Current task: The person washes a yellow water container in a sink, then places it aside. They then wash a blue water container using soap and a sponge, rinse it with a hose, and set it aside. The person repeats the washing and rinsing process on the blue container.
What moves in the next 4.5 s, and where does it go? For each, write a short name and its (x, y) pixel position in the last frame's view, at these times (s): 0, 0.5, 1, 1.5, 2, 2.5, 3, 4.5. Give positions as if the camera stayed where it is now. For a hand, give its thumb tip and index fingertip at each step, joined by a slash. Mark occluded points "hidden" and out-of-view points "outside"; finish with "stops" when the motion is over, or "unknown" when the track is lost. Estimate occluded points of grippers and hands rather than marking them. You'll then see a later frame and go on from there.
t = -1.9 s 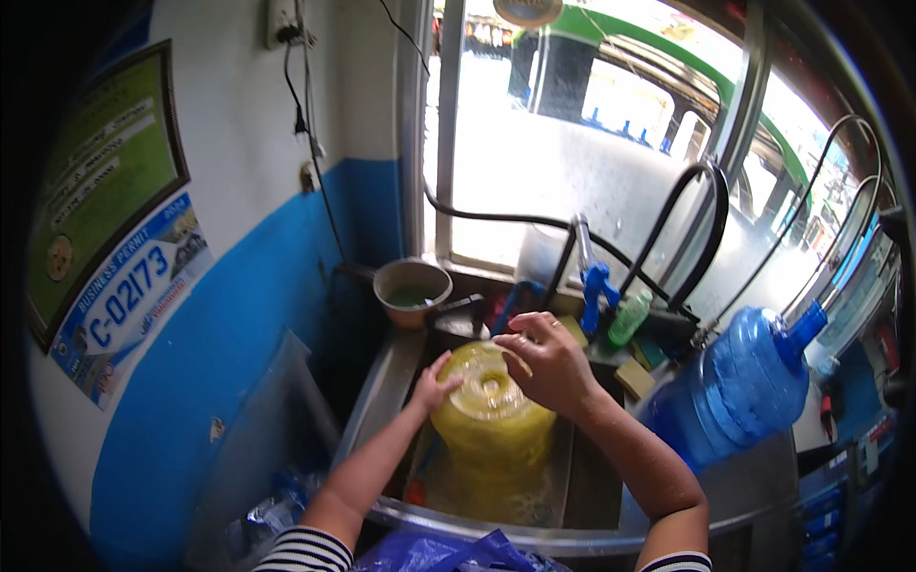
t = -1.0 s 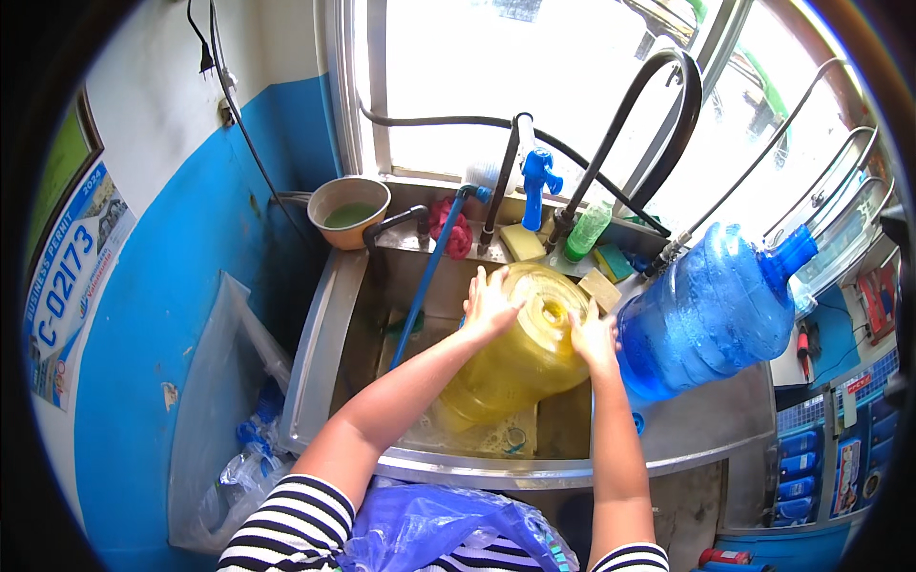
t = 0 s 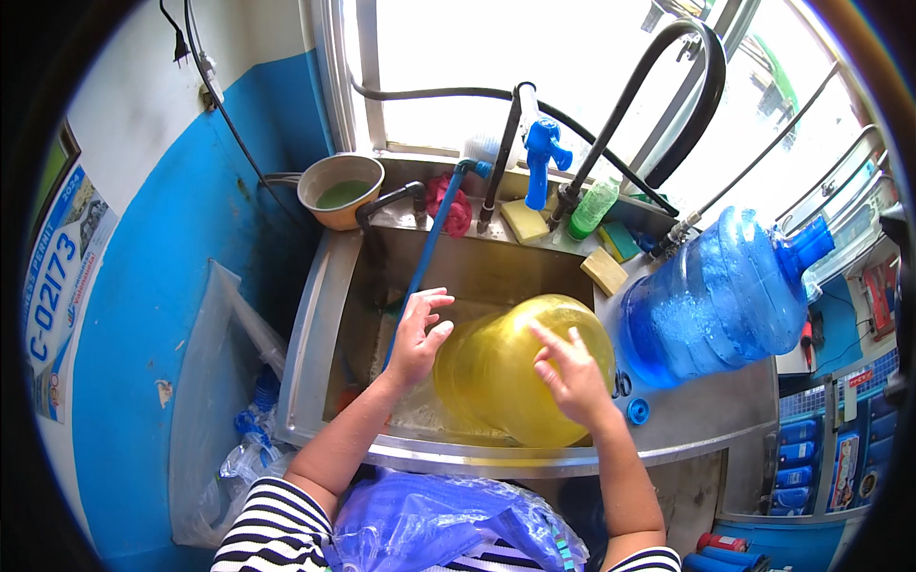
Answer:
yellow water jug: (527, 369) (471, 373) (422, 322) (517, 310) (523, 347) (480, 374) (490, 320) (509, 353)
left hand: (447, 325)/(451, 301) (436, 338)/(435, 304) (374, 293)/(370, 269) (480, 267)/(488, 246) (475, 423)/(494, 429) (445, 342)/(430, 295) (464, 281)/(438, 251) (440, 316)/(447, 287)
right hand: (535, 367)/(532, 332) (558, 387)/(582, 343) (465, 332)/(486, 289) (602, 285)/(601, 285) (558, 282)/(571, 270) (509, 421)/(528, 426) (558, 320)/(571, 292) (462, 375)/(491, 384)

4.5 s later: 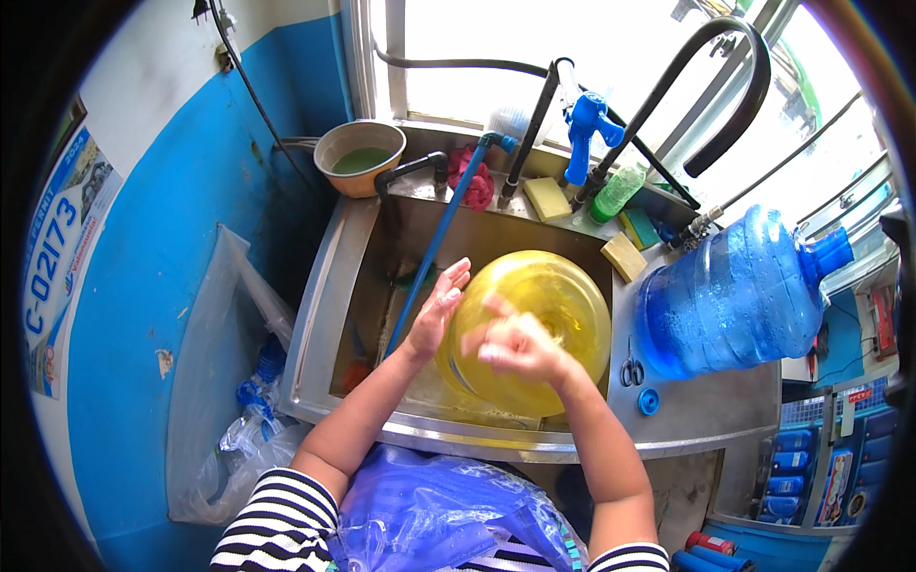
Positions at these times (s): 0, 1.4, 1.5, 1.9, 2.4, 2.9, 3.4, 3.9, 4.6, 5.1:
yellow water jug: (527, 333) (522, 323) (518, 323) (542, 348) (547, 365) (563, 365) (563, 367) (555, 367) (472, 303) (450, 304)
left hand: (457, 291)/(465, 262) (426, 274)/(435, 254) (432, 269)/(441, 250) (493, 308)/(502, 275) (526, 438)/(528, 376) (573, 296)/(587, 288) (502, 359)/(505, 359) (526, 366)/(532, 323) (433, 290)/(415, 287) (415, 298)/(390, 299)
right hand: (479, 353)/(508, 364) (601, 355)/(605, 368) (616, 357)/(624, 343) (616, 366)/(621, 337) (610, 290)/(603, 298) (525, 429)/(529, 416) (516, 383)/(529, 365) (634, 378)/(646, 356) (522, 306)/(563, 263) (478, 286)/(512, 249)

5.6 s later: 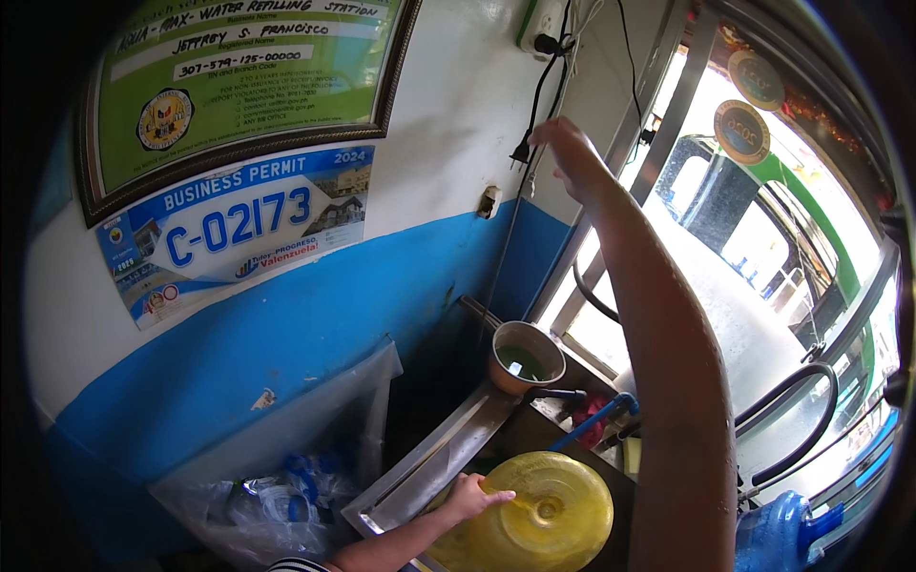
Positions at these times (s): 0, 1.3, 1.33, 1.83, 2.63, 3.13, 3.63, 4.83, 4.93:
yellow water jug: (537, 518) outside outside outside (712, 535) outside outside outside outside
left hand: (514, 497)/(481, 482) outside outside (569, 566)/outside (601, 566)/(603, 571) (692, 567)/(697, 557) unknown

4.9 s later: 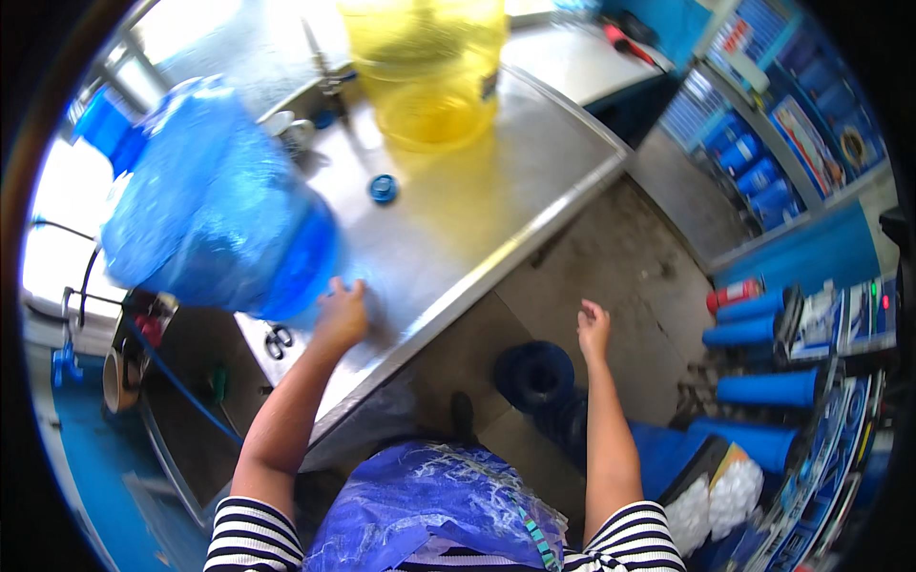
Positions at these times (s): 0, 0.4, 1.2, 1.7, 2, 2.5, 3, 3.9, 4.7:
dark blue water jug: (534, 378) (530, 379) (536, 411) (337, 545) (158, 398) (219, 382) (250, 385) stops
black-handled scissors: (278, 339) (278, 339) (278, 339) (278, 339) (281, 336) (287, 333) (292, 329) (182, 398) (312, 338)
blue plastic neck seal: hidden hidden hidden hidden hidden hidden hidden (223, 387) (256, 468)
left hand: (353, 313)/(360, 289) (387, 234)/(399, 196) (447, 443)/(464, 424) outside/(218, 540) (141, 496)/(103, 466) (167, 419)/(151, 396) (233, 405)/(211, 368) (218, 404)/(197, 370) (245, 427)/(202, 393)
right hand: (579, 313)/(583, 301) (538, 406)/(552, 383) (573, 421)/(595, 412) unknown

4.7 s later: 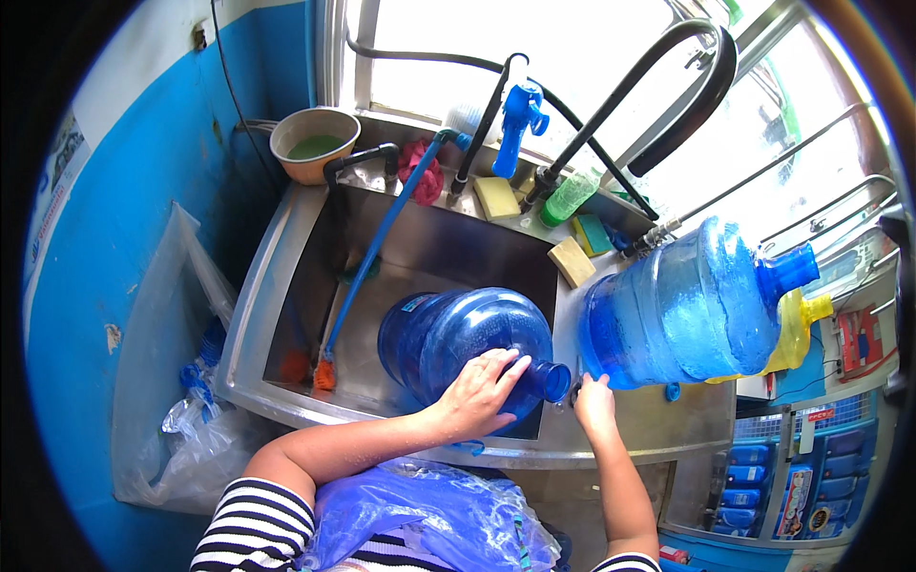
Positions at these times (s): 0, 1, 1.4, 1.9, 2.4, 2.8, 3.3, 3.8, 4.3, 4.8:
dark blue water jug: (465, 350) (418, 309) (425, 296) (429, 305) (439, 302) (415, 295) (413, 295) (425, 292) (432, 296) (420, 292)
green dish soap bottle: (570, 197) (569, 197) (531, 232) (523, 278) (542, 242) (560, 207) (568, 191) stops
tan sponge: (571, 262) (571, 262) (571, 262) (571, 262) (571, 262) (571, 262) (582, 279) (472, 259) (504, 244) (442, 282)
left hand: (511, 414)/(530, 360) (435, 281)/(429, 258) (443, 232)/(437, 189) (453, 221)/(453, 207) (448, 215)/(473, 223) (389, 203)/(412, 207) (393, 219)/(401, 215) (471, 199)/(447, 188) (479, 221)/(458, 190) (452, 207)/(429, 185)
right hand: (577, 388)/(586, 379) (547, 204)/(575, 196) (535, 244)/(506, 227) (542, 285)/(522, 261) (564, 262)/(566, 223) (544, 212)/(568, 201) (539, 264)/(556, 252) (462, 264)/(464, 253) (493, 253)/(491, 241) (448, 279)/(450, 274)

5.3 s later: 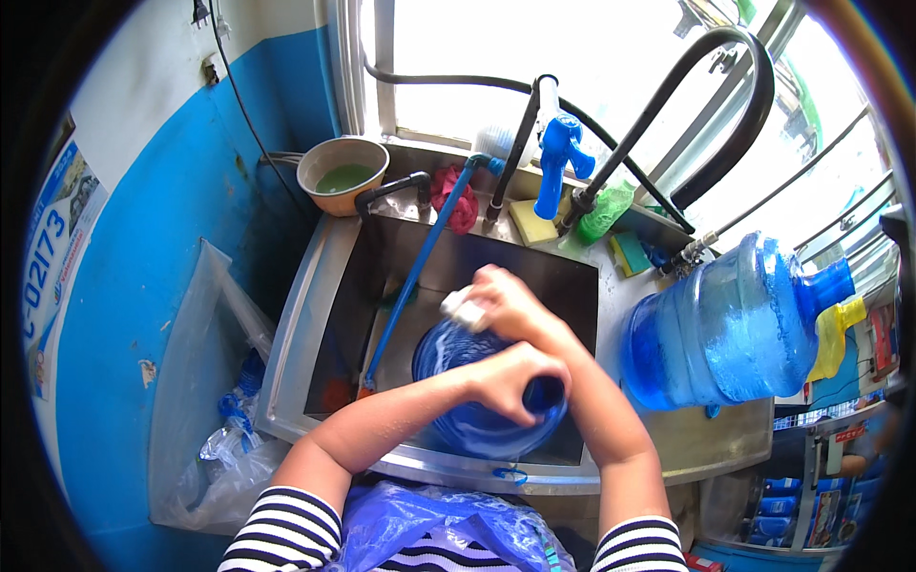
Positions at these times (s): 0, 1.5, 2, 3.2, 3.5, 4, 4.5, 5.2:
dark blue water jug: (487, 386) (414, 337) (415, 357) (432, 364) stops
tan sponge: (464, 307) (401, 262) (404, 367) (373, 371) stops
blue plastic faucet handle: (565, 146) (584, 133) (592, 136) (592, 136) (592, 136) (592, 136) (458, 122) (411, 108)
left hand: (538, 418)/(561, 397) (426, 308)/(402, 274) (404, 391)/(384, 355) (497, 213)/(505, 212) (456, 187)/(467, 209) (580, 250)/(590, 220) (460, 95)/(452, 87) (695, 393)/(705, 384)
right hand: (477, 314)/(466, 299) (614, 154)/(567, 150) (525, 257)/(524, 274) (512, 373)/(517, 332) (678, 413)/(676, 396) (689, 288)/(694, 275) (689, 282)/(693, 270) (695, 279)/(700, 266)

